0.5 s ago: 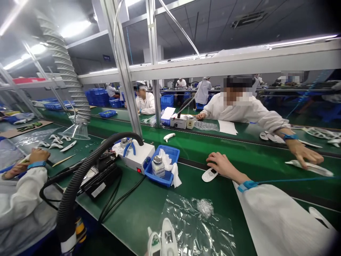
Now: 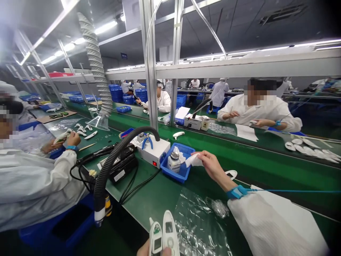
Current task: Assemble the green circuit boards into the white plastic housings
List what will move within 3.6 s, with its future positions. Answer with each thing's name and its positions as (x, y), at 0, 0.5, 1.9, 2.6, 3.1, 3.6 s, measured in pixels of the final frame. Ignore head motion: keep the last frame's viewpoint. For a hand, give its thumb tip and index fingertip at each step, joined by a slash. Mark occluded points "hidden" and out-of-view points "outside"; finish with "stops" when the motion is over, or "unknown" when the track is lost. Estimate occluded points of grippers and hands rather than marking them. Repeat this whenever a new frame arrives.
white housing with green circuit board: hidden (152, 248) hidden hidden outside outside
white front cover with button holes: hidden (168, 251) hidden hidden outside hidden
white wiping cloth: (193, 161) (174, 155) outside (193, 163) (189, 166) (189, 166)
right hand: (194, 154)/(194, 158) (176, 158)/(174, 159) outside (193, 163)/(192, 166) (202, 243)/(190, 240) unknown

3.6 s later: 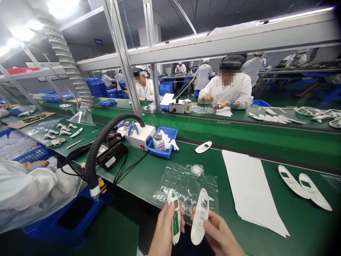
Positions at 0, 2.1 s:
white housing with green circuit board: (174, 216) (203, 225)
left hand: (174, 203)/(181, 202) (202, 206)/(211, 216)

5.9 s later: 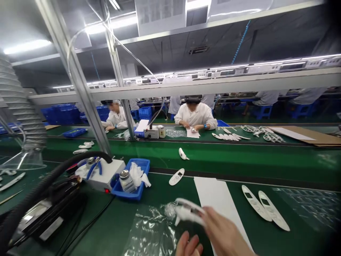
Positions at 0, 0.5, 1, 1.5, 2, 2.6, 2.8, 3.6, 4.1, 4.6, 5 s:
white housing with green circuit board: (188, 215) outside outside outside outside outside outside outside outside outside outside
white front cover with button holes: (192, 207) outside outside outside outside outside outside outside outside outside outside

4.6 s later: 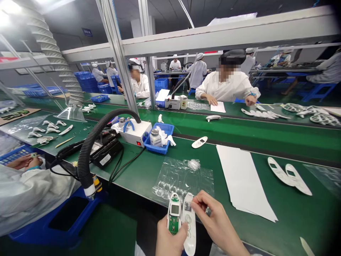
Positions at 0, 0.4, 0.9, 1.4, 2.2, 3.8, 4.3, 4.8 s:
white housing with green circuit board: (174, 214) (174, 215) (130, 217) (93, 225) (115, 237) (205, 235) (200, 228) (195, 222)
white front cover with button holes: (189, 224) (188, 223) (146, 211) (106, 212) (132, 227) (213, 238) (204, 228) (197, 220)
left hand: (186, 222)/(183, 223) (184, 222)/(183, 224) (131, 215)/(140, 212) (84, 218)/(99, 216) (105, 227)/(123, 216) unknown
right hand: (192, 200)/(196, 211) (189, 205)/(196, 212) (139, 208)/(140, 214) (107, 196)/(102, 216) (137, 210)/(125, 235) (213, 234)/(200, 224) (246, 191)/(243, 194) (252, 193)/(251, 197)

